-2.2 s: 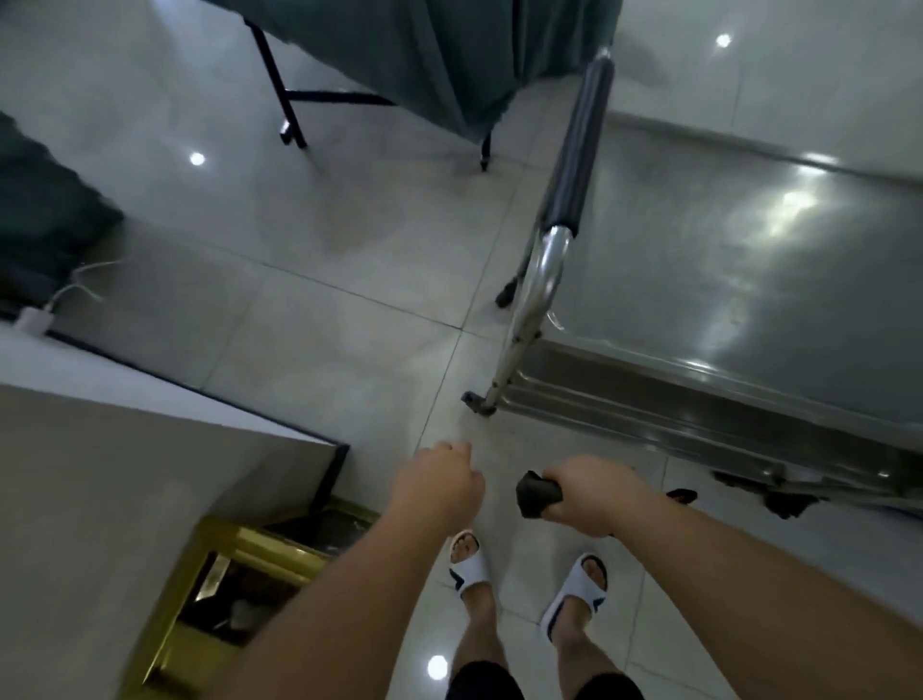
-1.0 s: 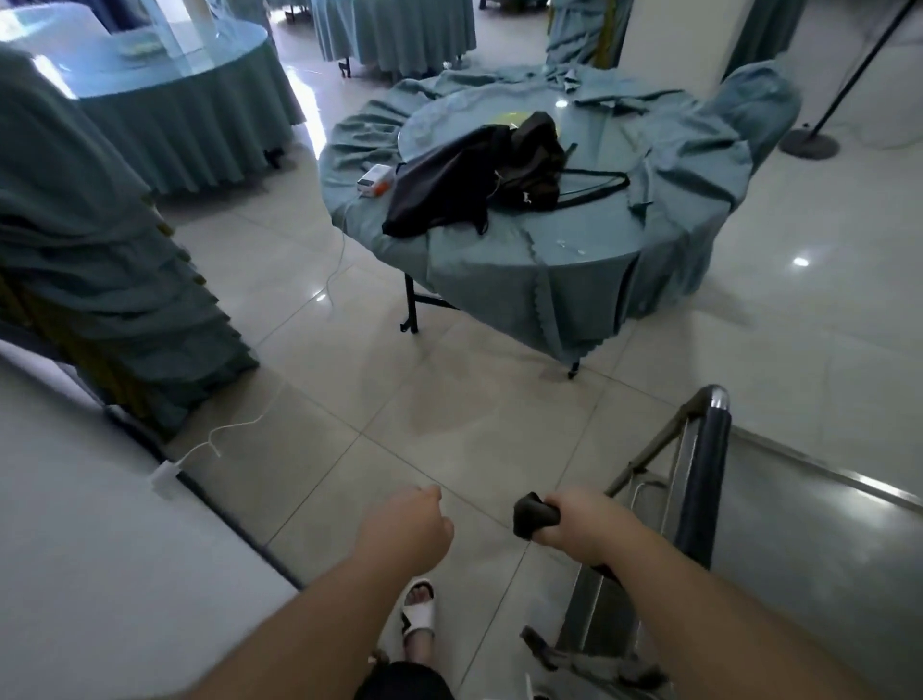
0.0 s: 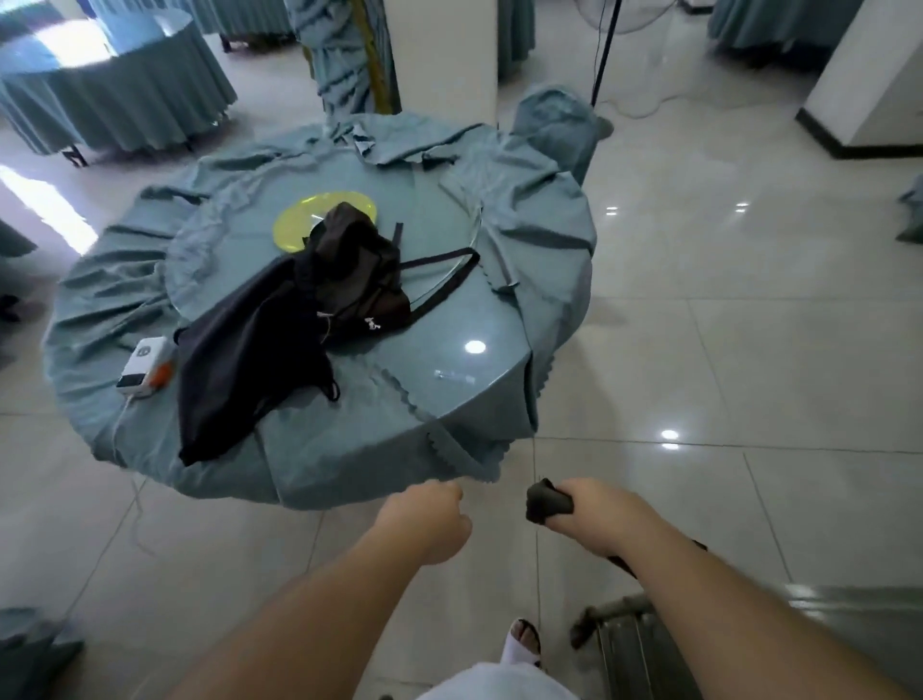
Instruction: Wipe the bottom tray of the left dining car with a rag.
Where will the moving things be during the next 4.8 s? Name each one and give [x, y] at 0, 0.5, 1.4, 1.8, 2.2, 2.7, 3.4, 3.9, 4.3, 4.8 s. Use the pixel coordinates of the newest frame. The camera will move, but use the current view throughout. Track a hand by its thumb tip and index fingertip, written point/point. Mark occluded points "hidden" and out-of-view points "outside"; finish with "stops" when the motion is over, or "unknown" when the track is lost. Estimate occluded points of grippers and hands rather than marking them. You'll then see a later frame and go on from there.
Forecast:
dark grey rag: [549, 501] [656, 359] outside outside outside outside outside outside outside outside
left hand: [462, 510]/[455, 493] [576, 340]/[571, 340] [902, 283]/[899, 285] outside outside outside outside outside outside outside
right hand: [546, 521]/[555, 516] [649, 370]/[661, 368] outside outside outside outside outside outside outside outside

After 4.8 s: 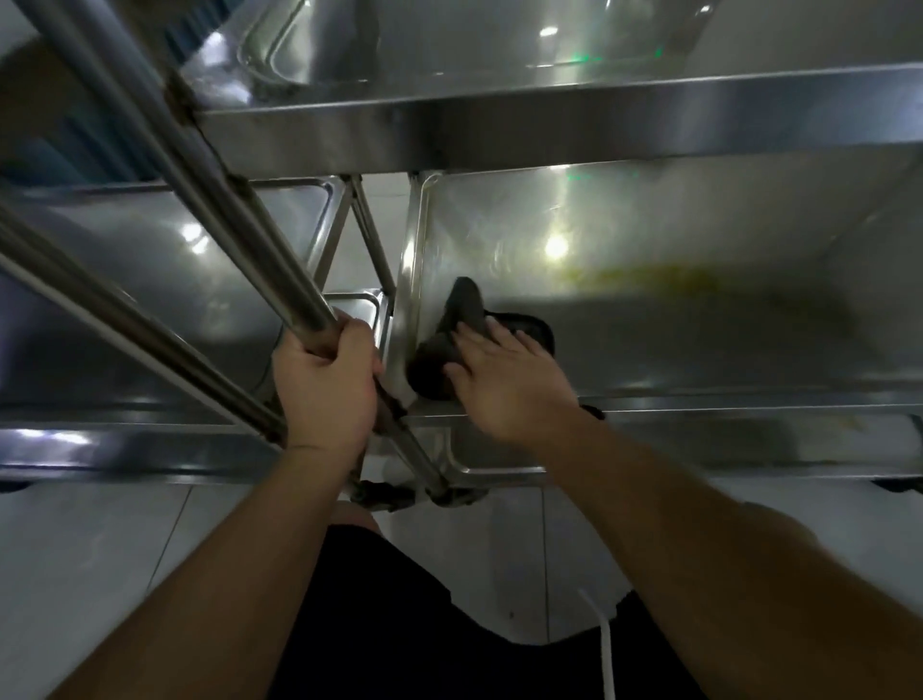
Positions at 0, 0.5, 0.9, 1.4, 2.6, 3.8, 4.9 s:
dark grey rag: [469, 335] [568, 299] [458, 282] [572, 215] [433, 254] [747, 316] outside
left hand: [359, 332]/[364, 345] [351, 327]/[354, 355] [355, 328]/[358, 352] [353, 329]/[346, 358] [354, 325]/[350, 359] [494, 494]/[485, 516] [622, 347]/[598, 316]
right hand: [452, 360]/[455, 327] [531, 310]/[554, 286] [436, 302]/[441, 275] [532, 221]/[556, 213] [420, 271]/[422, 254] [714, 325]/[723, 297] outside

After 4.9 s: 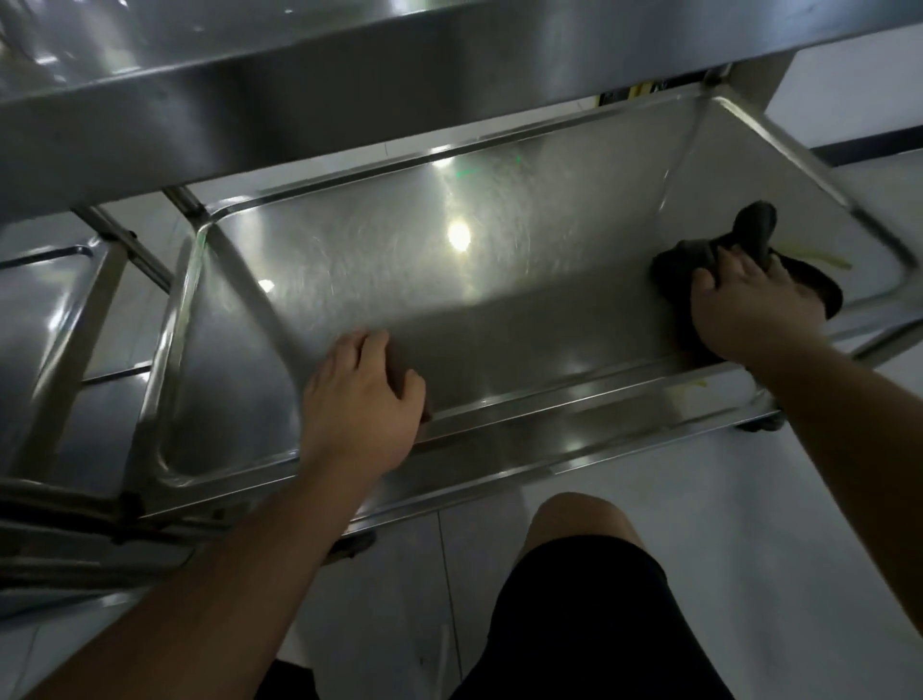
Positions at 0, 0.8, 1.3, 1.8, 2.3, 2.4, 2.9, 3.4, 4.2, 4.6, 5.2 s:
dark grey rag: [740, 270] [731, 288] [615, 310] [855, 276] [807, 197] [722, 189] [754, 256] [477, 241] [545, 318] [510, 324] [512, 262]
left hand: [405, 372]/[383, 342] [450, 364]/[415, 331] [450, 363]/[411, 321] [450, 367]/[412, 326] [452, 367]/[411, 326] [452, 365]/[410, 324] [455, 365]/[414, 326] [457, 365]/[415, 321] [450, 366]/[412, 326] [284, 385]/[270, 353] [274, 385]/[268, 348]
right hand: [701, 266]/[718, 247] [719, 289]/[714, 271] [599, 328]/[594, 297] [808, 279]/[812, 270] [763, 196]/[793, 189] [682, 194]/[703, 197] [734, 258]/[733, 244] [458, 257]/[461, 233] [523, 341]/[522, 303] [479, 348]/[486, 309] [489, 274]/[505, 257]

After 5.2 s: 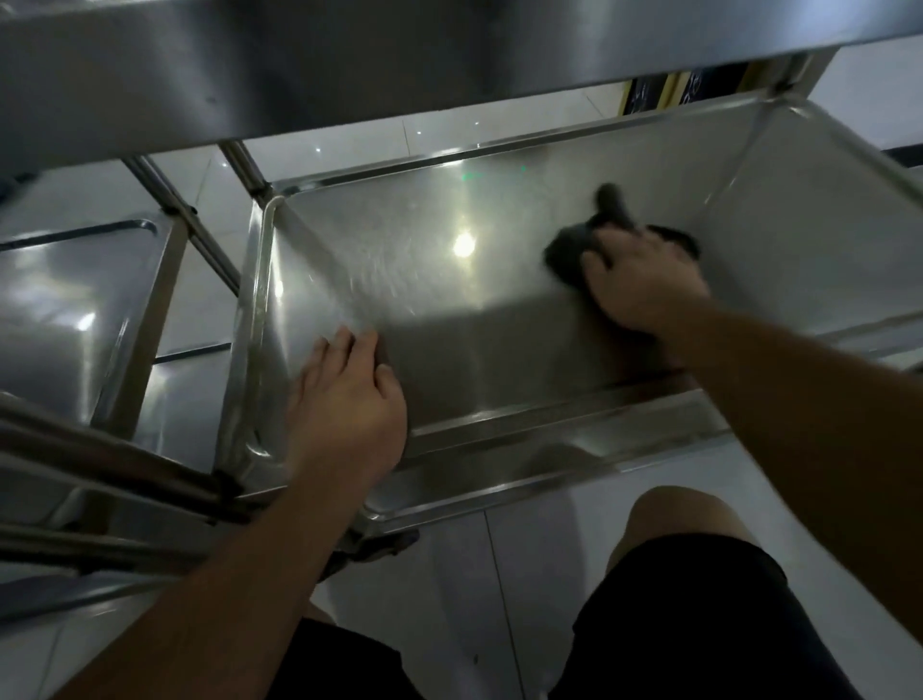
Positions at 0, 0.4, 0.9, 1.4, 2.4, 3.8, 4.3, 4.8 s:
dark grey rag: [611, 245] [435, 262] [511, 320] [509, 342] [494, 454] [358, 476] [567, 427] [393, 464]
left hand: [378, 362]/[364, 326] [380, 366]/[365, 328] [389, 367]/[363, 325] [398, 363]/[367, 327] [405, 384]/[394, 359] [318, 494]/[318, 520] [310, 503]/[306, 522] [307, 501]/[310, 519]
right hand: [591, 256]/[598, 241] [410, 280]/[420, 251] [486, 352]/[496, 303] [489, 386]/[482, 320] [502, 486]/[496, 421] [340, 513]/[328, 483] [543, 434]/[561, 408] [385, 483]/[379, 456]

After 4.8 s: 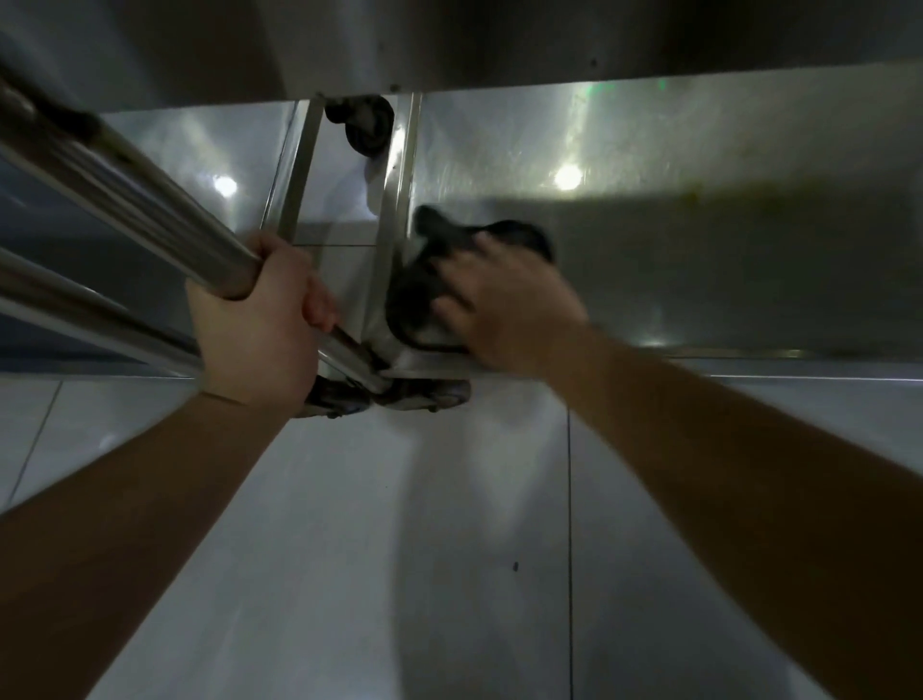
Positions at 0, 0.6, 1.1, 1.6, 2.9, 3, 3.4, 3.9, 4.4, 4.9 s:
dark grey rag: [459, 274] [536, 183] [701, 156] [397, 233] [832, 291] [916, 291] [865, 300] outside outside [907, 192]
left hand: [302, 262]/[297, 285] [307, 264]/[294, 284] [310, 270]/[291, 286] [318, 270]/[304, 283] [653, 406]/[640, 414] [705, 392]/[696, 382] [761, 292]/[718, 247] [774, 302]/[711, 251] [753, 308]/[704, 254] [750, 310]/[701, 254]
right hand: [442, 297]/[440, 261] [498, 201]/[520, 173] [659, 154]/[686, 143] [364, 283]/[358, 253] [802, 309]/[782, 256] [882, 304]/[871, 252] [821, 331]/[797, 277] outside outside [859, 210]/[855, 182]

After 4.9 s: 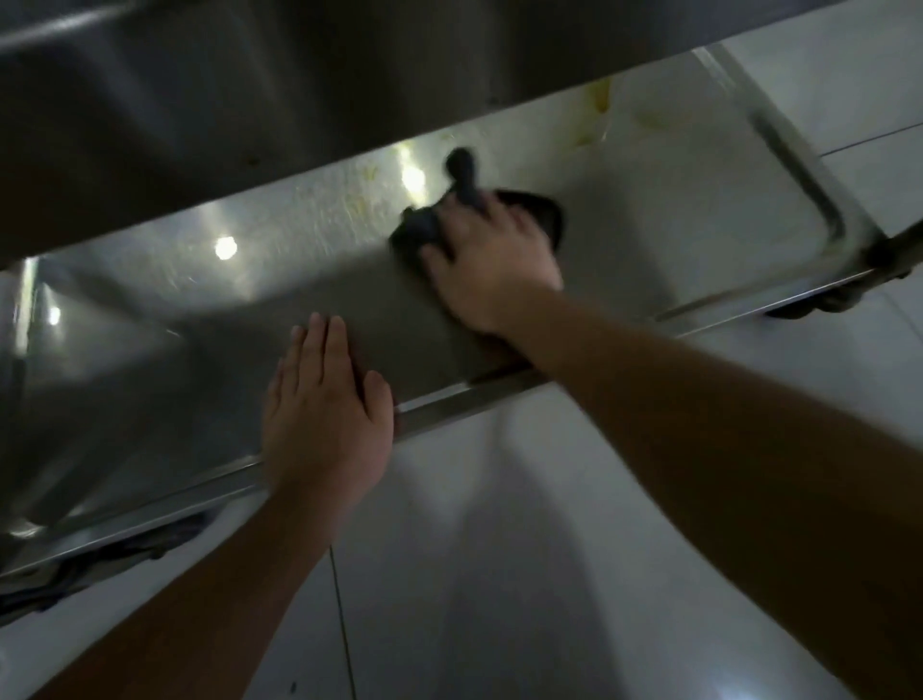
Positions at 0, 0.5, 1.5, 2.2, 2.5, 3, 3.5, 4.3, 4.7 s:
dark grey rag: [473, 217] [765, 144] [543, 224] [502, 203] [423, 310] [381, 391] [419, 405] hidden hidden
left hand: [365, 370]/[327, 322] [367, 367]/[329, 317] [159, 443]/[117, 409] [163, 439]/[107, 406] [165, 438]/[105, 407] [161, 437]/[105, 402] [238, 451]/[221, 405] unknown
right hand: [431, 247]/[443, 214] [730, 140]/[765, 127] [484, 219]/[526, 195] [459, 215]/[480, 186] [373, 345]/[400, 288] [371, 462]/[371, 392] [402, 466]/[420, 409] unknown

